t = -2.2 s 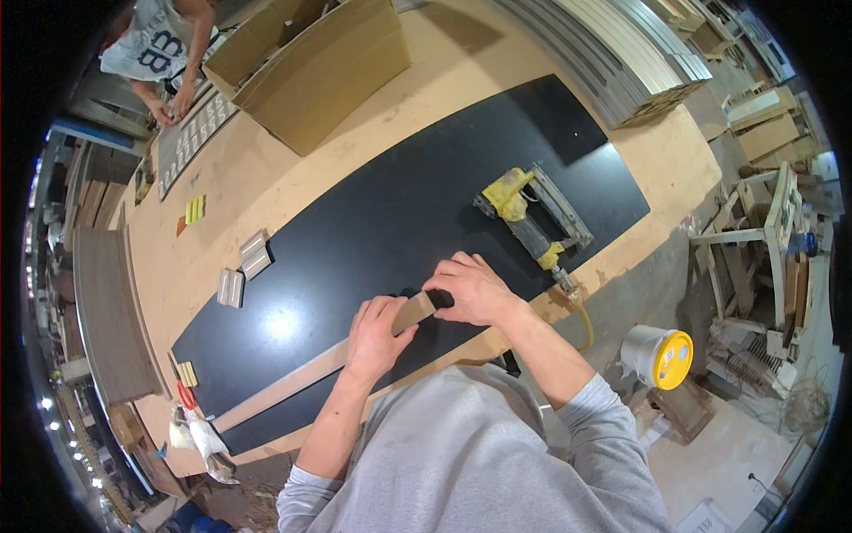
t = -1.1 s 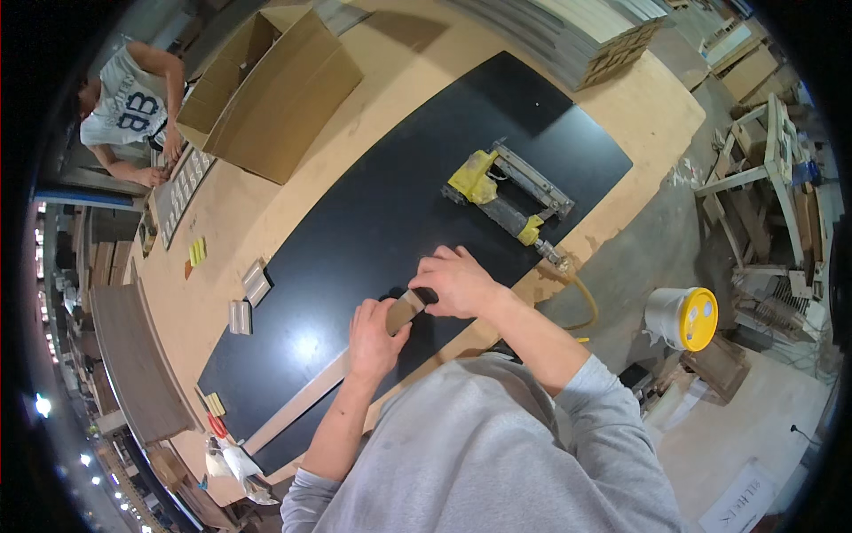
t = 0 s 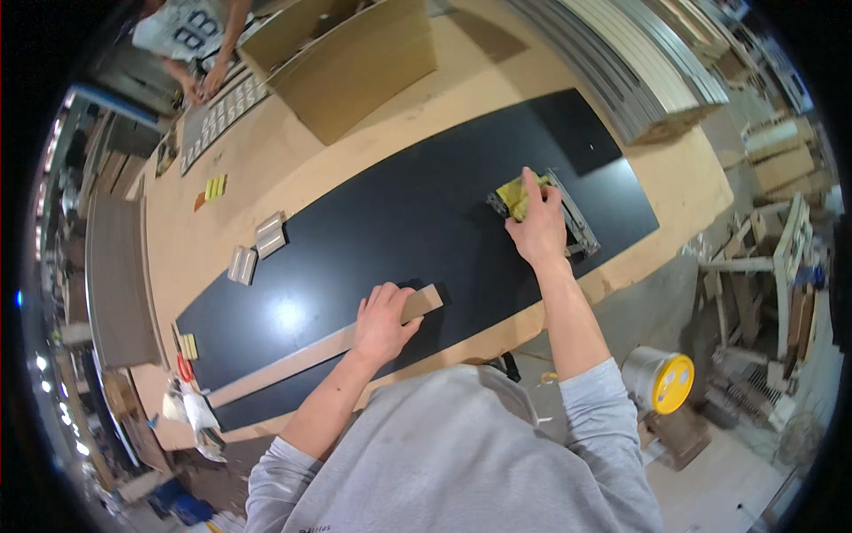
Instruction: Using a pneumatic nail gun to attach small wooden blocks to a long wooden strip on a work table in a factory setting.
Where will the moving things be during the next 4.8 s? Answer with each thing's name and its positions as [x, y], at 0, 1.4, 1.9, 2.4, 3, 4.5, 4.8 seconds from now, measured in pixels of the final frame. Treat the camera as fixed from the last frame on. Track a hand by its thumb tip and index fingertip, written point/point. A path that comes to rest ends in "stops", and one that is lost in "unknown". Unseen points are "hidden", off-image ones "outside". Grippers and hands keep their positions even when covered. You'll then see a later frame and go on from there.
yellow pneumatic nail gun: [543, 211] [474, 303] [476, 297] [516, 222] [514, 225] [455, 308] [454, 306]
right hand: [515, 224]/[527, 173] [464, 329]/[449, 284] [465, 321]/[456, 267] [498, 266]/[499, 221] [487, 243]/[496, 188] [437, 336]/[427, 286] [436, 335]/[429, 285]

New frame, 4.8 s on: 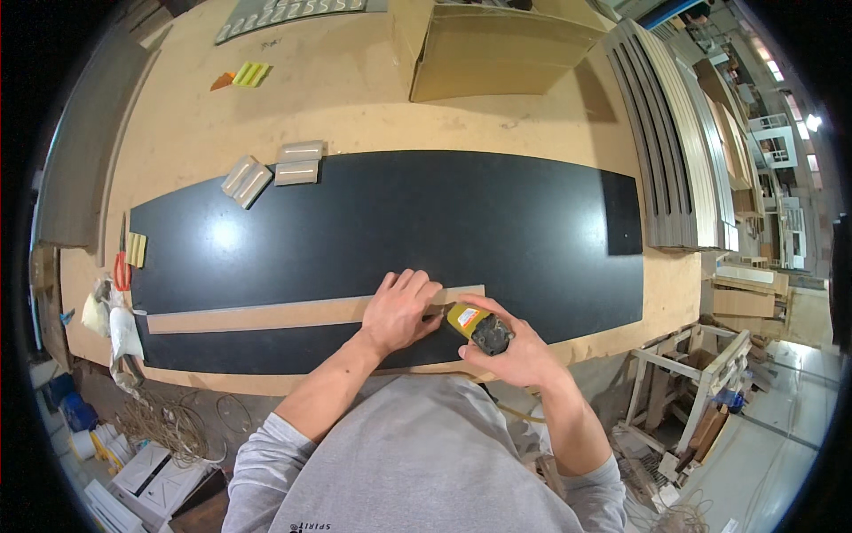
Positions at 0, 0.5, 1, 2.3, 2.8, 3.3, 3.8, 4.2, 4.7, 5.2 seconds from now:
yellow pneumatic nail gun: [481, 328] [555, 267] stops
long wooden strip: [313, 313] [321, 318] [329, 345] [737, 284] [741, 186] [728, 156] [736, 173] [734, 181] [733, 167] [730, 161]
left hand: [434, 320]/[438, 289] [389, 323]/[388, 295] [387, 346]/[381, 336] [456, 321]/[447, 289] [448, 316]/[441, 288] [446, 317]/[440, 291] [446, 320]/[442, 292] [436, 316]/[433, 290] [443, 317]/[438, 290] [459, 315]/[453, 288]
right hand: [464, 353]/[466, 300] [523, 290]/[545, 249] [459, 319]/[460, 286] [616, 368]/[631, 358] [704, 244]/[707, 244] [701, 208]/[708, 203] [702, 229]/[712, 223] [702, 237]/[706, 243] [694, 243]/[703, 247] [501, 318]/[513, 297]

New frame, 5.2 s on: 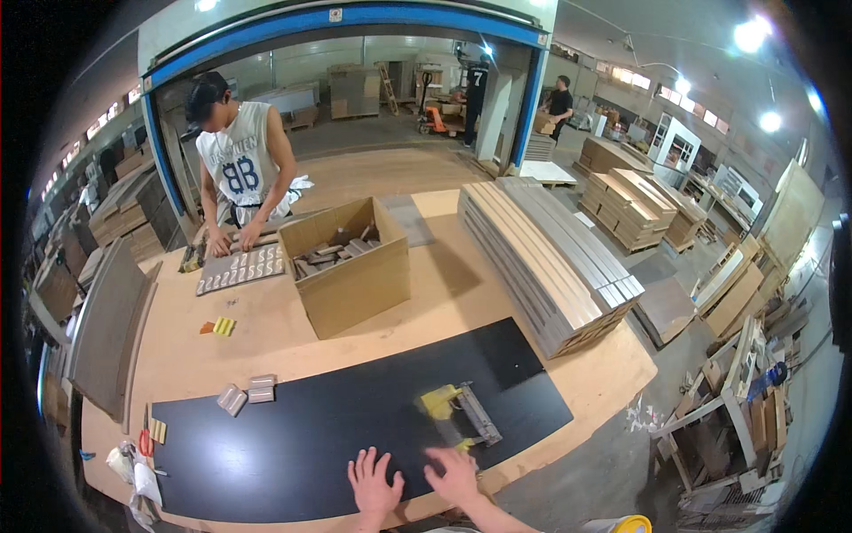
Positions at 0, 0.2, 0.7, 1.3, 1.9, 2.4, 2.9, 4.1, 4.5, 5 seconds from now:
long wooden strip: hidden hidden [129, 356] [129, 356] [129, 356] [129, 356] [129, 358] [205, 425] [264, 479] [279, 481]
left hand: [399, 477]/[386, 458] [400, 481]/[390, 461] [283, 513]/[263, 499] [306, 502]/[301, 478] [231, 485]/[221, 471] [225, 461]/[216, 445] [148, 418]/[145, 417] [278, 506]/[294, 509] [244, 475]/[265, 473] [276, 495]/[287, 500]
right hand: [427, 469]/[431, 451] [407, 489]/[409, 468] [386, 475]/[393, 447] [309, 456]/[282, 459] [311, 486]/[320, 464] [321, 489]/[332, 464] [325, 489]/[335, 464] [247, 475]/[251, 466] [356, 504]/[340, 479] [296, 422]/[297, 394]

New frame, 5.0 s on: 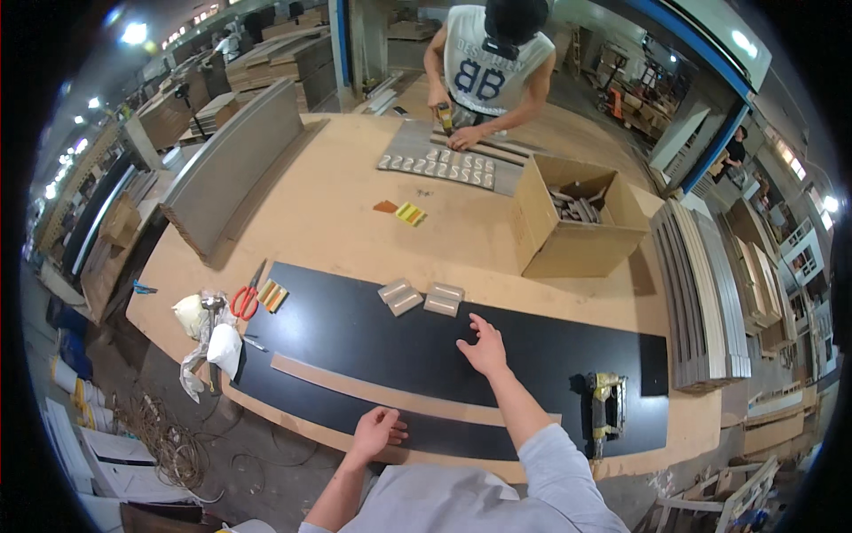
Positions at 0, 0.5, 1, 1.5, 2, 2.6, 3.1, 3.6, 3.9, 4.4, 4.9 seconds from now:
small wooden block: [441, 306] [426, 312] [413, 388] [435, 419] [438, 417] [442, 419] [440, 416] [427, 435] [432, 412] [513, 408] [538, 389]
left hand: [394, 411]/[398, 418] [391, 410]/[394, 417] [394, 400]/[395, 390] [433, 430]/[430, 405] [425, 430]/[418, 404] [431, 429]/[425, 402] [433, 427]/[427, 400] [421, 449]/[420, 422] [429, 427]/[421, 399] [498, 428]/[491, 405] [502, 436]/[503, 406]
right hand: [454, 345]/[467, 317] [427, 338]/[448, 298] [426, 399]/[427, 358] [460, 411]/[446, 406] [454, 404]/[439, 407] [460, 413]/[445, 408] [464, 414]/[448, 395] [452, 422]/[441, 418] [464, 413]/[445, 404] [502, 413]/[491, 395] [542, 379]/[530, 387]

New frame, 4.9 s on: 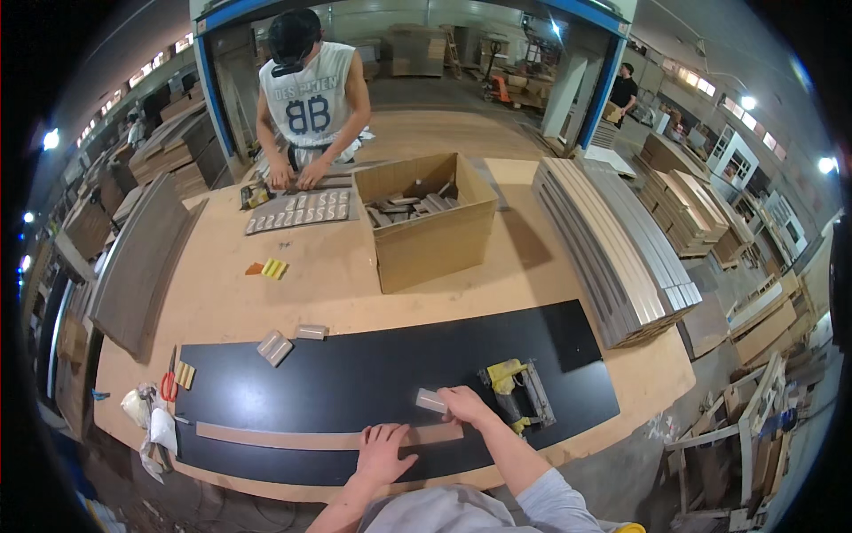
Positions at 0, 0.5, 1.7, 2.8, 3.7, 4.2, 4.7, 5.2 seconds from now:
small wooden block: [431, 401] [428, 400] [440, 424] hidden hidden hidden hidden hidden
left hand: [415, 456]/[406, 426] [426, 465]/[427, 443] [419, 445]/[422, 424] stops
right hand: [441, 389]/[436, 399] [445, 407]/[449, 385] [453, 440]/[452, 418] [450, 441]/[450, 422] [443, 441]/[448, 433] [449, 441]/[447, 420] [452, 440]/[449, 419] [454, 436]/[452, 412]

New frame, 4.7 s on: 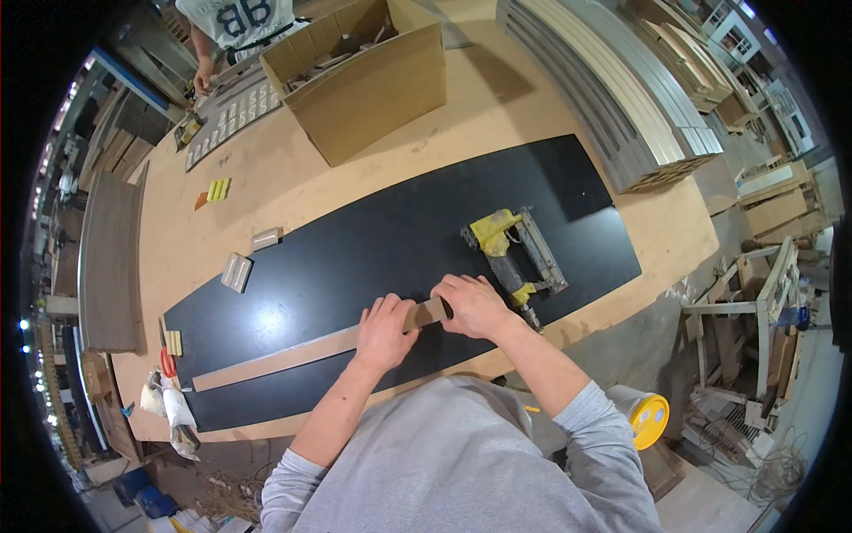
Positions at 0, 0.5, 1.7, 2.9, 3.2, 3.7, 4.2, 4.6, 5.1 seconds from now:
yellow pneumatic nail gun: [511, 255] [511, 255] [465, 302] [469, 312] [495, 265] [502, 258] [501, 246] [435, 323] [429, 322]
right hand: [449, 322]/[440, 298] [449, 317]/[441, 288] [461, 327]/[444, 287] [464, 335]/[453, 287] [474, 302]/[479, 251] [477, 284]/[484, 235] [496, 268]/[493, 217] [439, 349]/[418, 300] [429, 349]/[413, 302]

